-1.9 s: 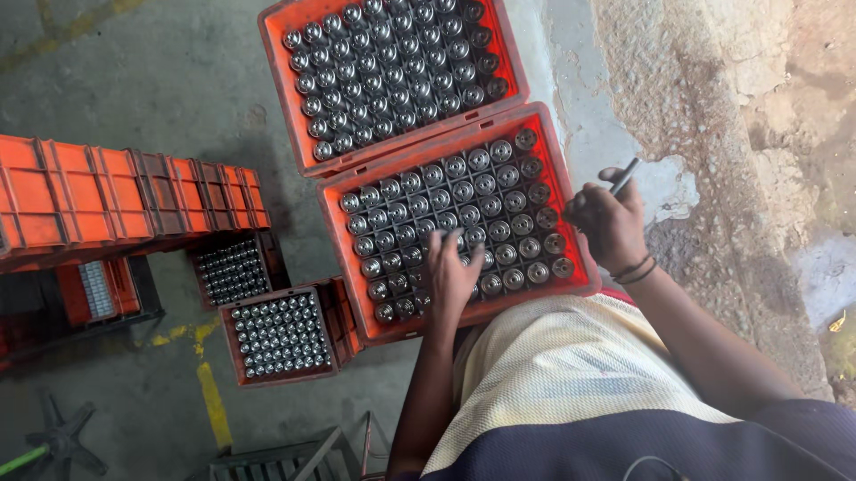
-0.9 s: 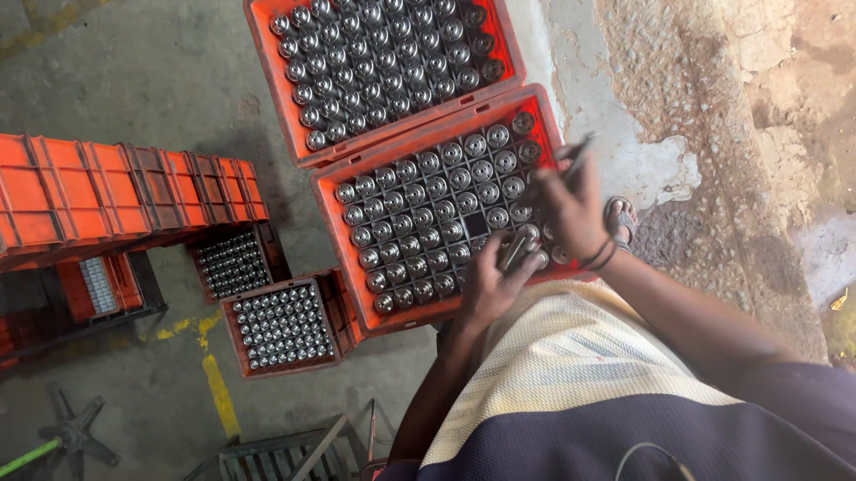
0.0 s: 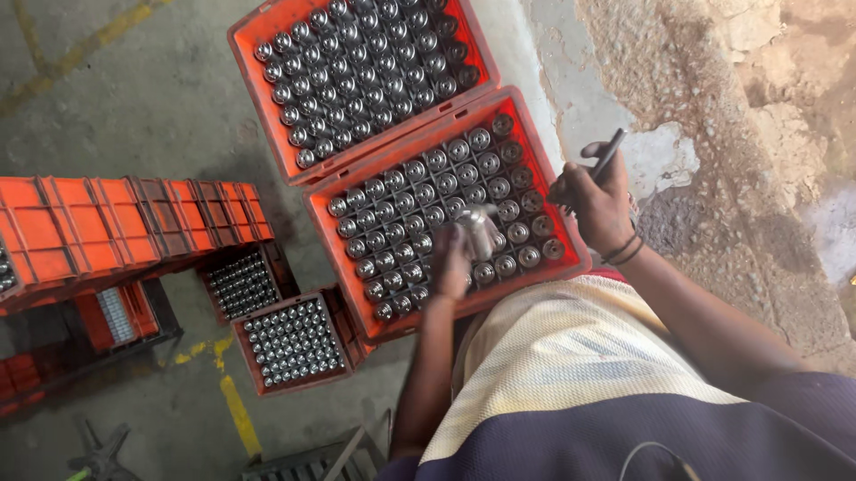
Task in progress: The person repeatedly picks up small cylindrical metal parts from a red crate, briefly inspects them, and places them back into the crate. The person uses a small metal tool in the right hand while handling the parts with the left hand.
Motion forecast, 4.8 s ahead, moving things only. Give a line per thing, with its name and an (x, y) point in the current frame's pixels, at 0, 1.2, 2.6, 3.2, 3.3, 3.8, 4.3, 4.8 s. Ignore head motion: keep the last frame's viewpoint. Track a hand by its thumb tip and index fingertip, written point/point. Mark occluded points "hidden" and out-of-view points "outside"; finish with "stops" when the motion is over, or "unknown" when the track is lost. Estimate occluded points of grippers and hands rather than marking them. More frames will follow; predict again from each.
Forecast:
thin metal rod tool: (598, 167) (614, 171) (624, 162) (639, 162) (630, 162) (609, 154) (650, 156) (623, 158)
shiny metal cylinder: (531, 200) (531, 200) (531, 200) (502, 207) (517, 208) (550, 239) (513, 201) hidden
shiny metal cylinder: (522, 176) (522, 176) (522, 176) (522, 176) (522, 176) (522, 176) (522, 176) (518, 205)
left hand: (479, 230)/(487, 216) (515, 222)/(491, 208) (518, 221)/(502, 208) (524, 213)/(517, 194) (522, 217)/(526, 200) (564, 239)/(555, 231) (524, 196)/(509, 186) (526, 216)/(518, 197)
right hand: (570, 170)/(584, 153) (590, 174)/(604, 158) (596, 163)/(612, 148) (608, 161)/(625, 147) (603, 161)/(619, 147) (593, 150)/(612, 135) (623, 152)/(641, 137) (593, 161)/(609, 148)

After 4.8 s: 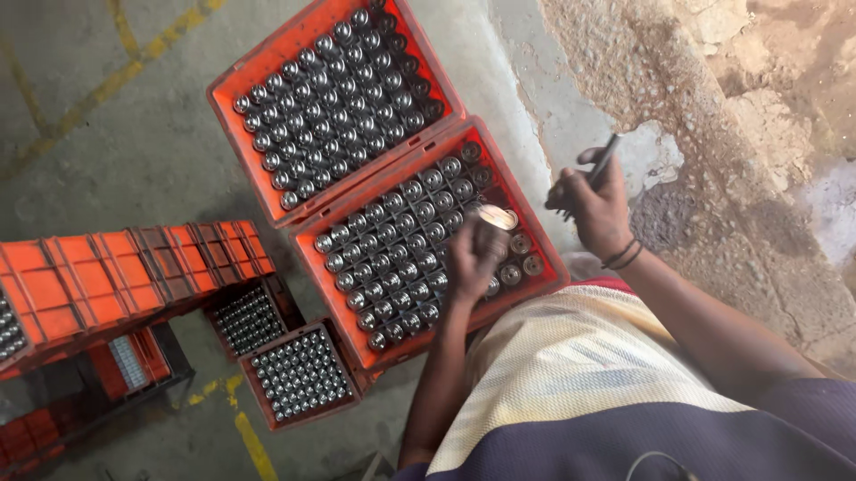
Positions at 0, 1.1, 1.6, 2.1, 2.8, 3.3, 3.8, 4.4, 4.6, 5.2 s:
thin metal rod tool: (595, 168) (602, 169) (558, 184) (644, 128) (613, 164) (605, 170) (570, 178) (615, 129) (646, 119) (592, 173)
shiny metal cylinder: (492, 227) (497, 197) (497, 197) (497, 197) (497, 197) (497, 197) (497, 197) hidden hidden hidden
shiny metal cylinder: hidden (476, 211) (524, 245) (516, 258) (465, 218) (477, 209) stops
shiny metal cylinder: hidden hidden (457, 219) (457, 219) (455, 219) (454, 219) (475, 250) (507, 265) (458, 231) (459, 219)
shiny metal cylinder: hidden hidden hidden hidden hidden hidden (439, 230) (439, 230) (434, 234) (418, 245)
left hand: (505, 234)/(497, 217) (489, 220)/(461, 208) (542, 246)/(531, 229) (531, 259)/(514, 243) (482, 221)/(455, 227) (472, 222)/(448, 215) (489, 248)/(489, 237) (532, 265)/(503, 253) (475, 244)/(450, 227) (433, 240)/(420, 230)
right hand: (567, 174)/(581, 160) (579, 167)/(592, 152) (534, 190)/(545, 170) (620, 115)/(645, 99) (588, 163)/(603, 148) (580, 172)/(591, 156) (545, 182)/(556, 167) (580, 133)/(596, 118) (621, 119)/(636, 105) (567, 176)/(578, 162)

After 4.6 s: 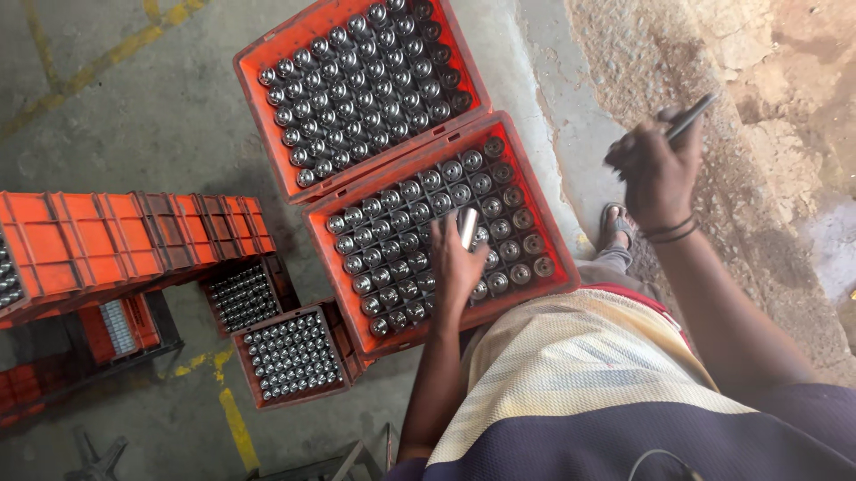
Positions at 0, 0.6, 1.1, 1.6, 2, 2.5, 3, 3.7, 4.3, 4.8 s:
thin metal rod tool: (669, 132) (608, 182) (553, 200) (651, 145) (594, 186) (584, 190) (569, 192) (557, 189) (605, 157) (592, 180)
shiny metal cylinder: (445, 226) (428, 236) (523, 259) (447, 234) (455, 228) (450, 223) (450, 223) (450, 223) (450, 223) hidden
shiny metal cylinder: hidden hidden (432, 232) hidden hidden hidden (422, 230) (488, 257) (470, 259) (432, 231)
left hand: (483, 242)/(460, 222) (443, 232)/(430, 222) (540, 250)/(541, 243) (461, 247)/(437, 223) (459, 241)/(438, 227) (430, 228)/(409, 219) (426, 220)/(416, 213) (490, 252)/(492, 238) (488, 255)/(472, 245) (423, 248)/(401, 238)
right hand: (644, 130)/(661, 118) (583, 182)/(595, 170) (533, 205)/(543, 189) (630, 142)/(648, 130) (572, 186)/(583, 172) (563, 192)/(573, 176) (550, 198)/(557, 179) (532, 196)/(543, 180) (574, 158)/(593, 141) (568, 180)/(582, 165)

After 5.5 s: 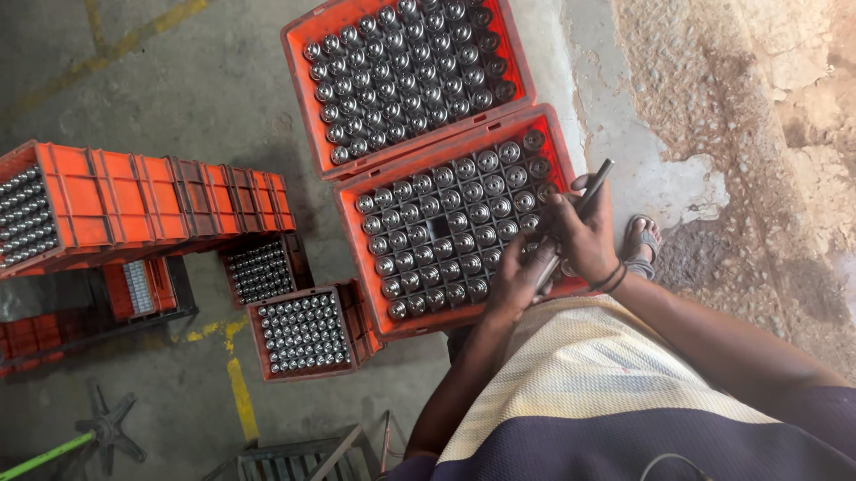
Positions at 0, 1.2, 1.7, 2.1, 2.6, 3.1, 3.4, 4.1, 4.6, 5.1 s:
thin metal rod tool: (583, 199) (583, 186) (647, 179) (696, 173) (597, 178) (636, 154) (687, 148) (621, 182) (578, 186) (593, 167)
shiny metal cylinder: (542, 265) (550, 247) (438, 251) (439, 227) (439, 227) (439, 227) hidden hidden hidden hidden
shiny metal cylinder: (419, 234) (419, 234) (419, 236) (420, 237) (512, 240) (527, 258) (417, 241) (419, 236) stops
shiny metal cylinder: (399, 240) (399, 240) (399, 240) (399, 240) (399, 240) (399, 240) (405, 243) (419, 249) (532, 248) (544, 258)
left hand: (552, 247)/(551, 241) (570, 242)/(556, 208) (461, 256)/(436, 243) (435, 244)/(412, 230) (515, 246)/(510, 226) (528, 262)/(524, 250) (424, 249)/(403, 233) (415, 247)/(430, 229) (555, 253)/(532, 232) (554, 267)/(544, 249)
right hand: (555, 199)/(573, 183) (563, 198)/(568, 177) (814, 87)/(825, 84) (670, 178)/(686, 160) (572, 187)/(583, 171) (606, 158)/(622, 141) (660, 149)/(678, 133) (594, 187)/(606, 172) (556, 190)/(569, 174) (580, 166)/(594, 147)

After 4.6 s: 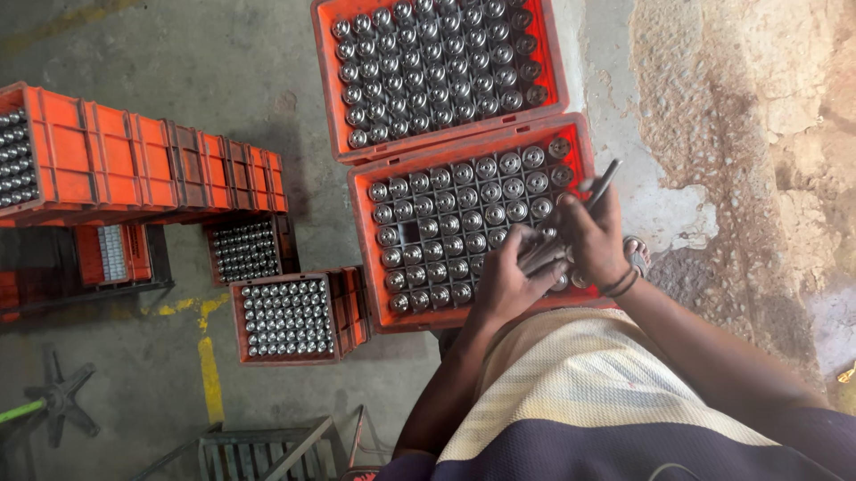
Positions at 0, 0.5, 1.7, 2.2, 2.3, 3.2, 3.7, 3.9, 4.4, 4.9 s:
thin metal rod tool: (591, 200) (609, 183) (598, 201) (631, 176) (699, 150) (643, 203) (591, 206) (589, 204) (761, 150) (658, 200)
shiny metal cylinder: (542, 257) (550, 268) (411, 232) (411, 232) (411, 232) hidden hidden hidden hidden hidden
shiny metal cylinder: (388, 237) (388, 237) (506, 266) (543, 270) (485, 266) (422, 245) (388, 234) (388, 234) (388, 234) hidden
shiny metal cylinder: (383, 214) (383, 214) (383, 214) (383, 214) (383, 214) (395, 231) (549, 261) (545, 258) (454, 247) (419, 230)
left hand: (564, 264)/(542, 240) (559, 277)/(550, 259) (512, 264)/(509, 253) (551, 277)/(537, 253) (498, 266)/(482, 249) (397, 228)/(399, 219) (565, 260)/(557, 247) (563, 252)/(557, 243) (464, 252)/(447, 236) (409, 217)/(384, 201)
right hand: (569, 201)/(583, 187) (596, 181)/(612, 164) (576, 207)/(584, 193) (602, 177)/(613, 167) (655, 149)/(670, 148) (617, 202)/(629, 188) (564, 208)/(575, 195) (564, 207)/(575, 193) (722, 137)/(738, 143) (636, 195)/(647, 184)

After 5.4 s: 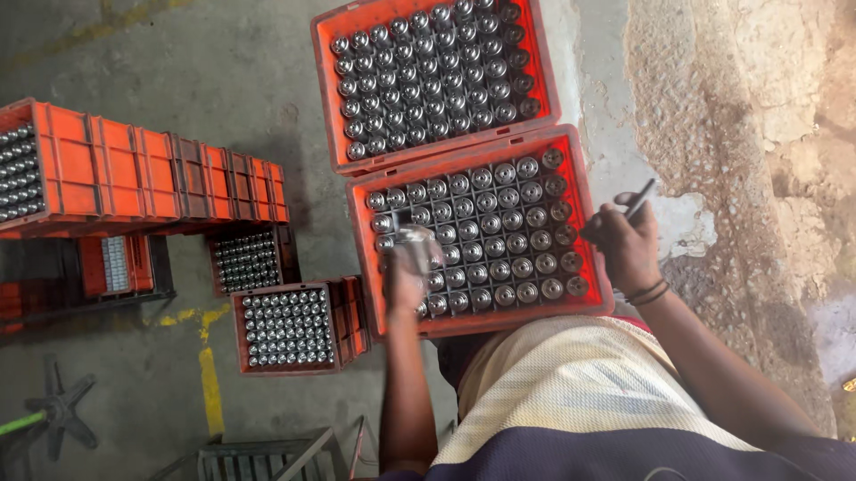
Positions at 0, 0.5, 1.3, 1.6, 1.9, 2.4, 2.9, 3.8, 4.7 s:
thin metal rod tool: (629, 211) (583, 207) (643, 184) (736, 168) (646, 209) (599, 211) (581, 212) (649, 208) (576, 216)
shiny metal cylinder: (415, 249) (546, 268) (534, 272) (396, 231) (398, 228) (401, 220) stops
shiny metal cylinder: (421, 215) (421, 215) (421, 215) (421, 215) (419, 219) (480, 249) (541, 264) (421, 218) (421, 216)
shiny metal cylinder: hidden (442, 212) (442, 212) (442, 212) (442, 212) (442, 212) (442, 212) (442, 212) (537, 263)
left hand: (408, 246)/(425, 237) (564, 266)/(555, 252) (541, 277)/(537, 262) (410, 236)/(387, 224) (426, 223)/(408, 207) (485, 253)/(488, 241) (560, 272)/(543, 255) (438, 220)/(421, 205) (557, 262)/(557, 246)
right hand: (606, 208)/(616, 198) (565, 207)/(577, 195) (624, 178)/(635, 171) (707, 162)/(724, 157) (624, 207)/(635, 195) (578, 213)/(587, 202) (560, 213)/(572, 203) (626, 204)/(639, 194) (559, 217)/(570, 205)

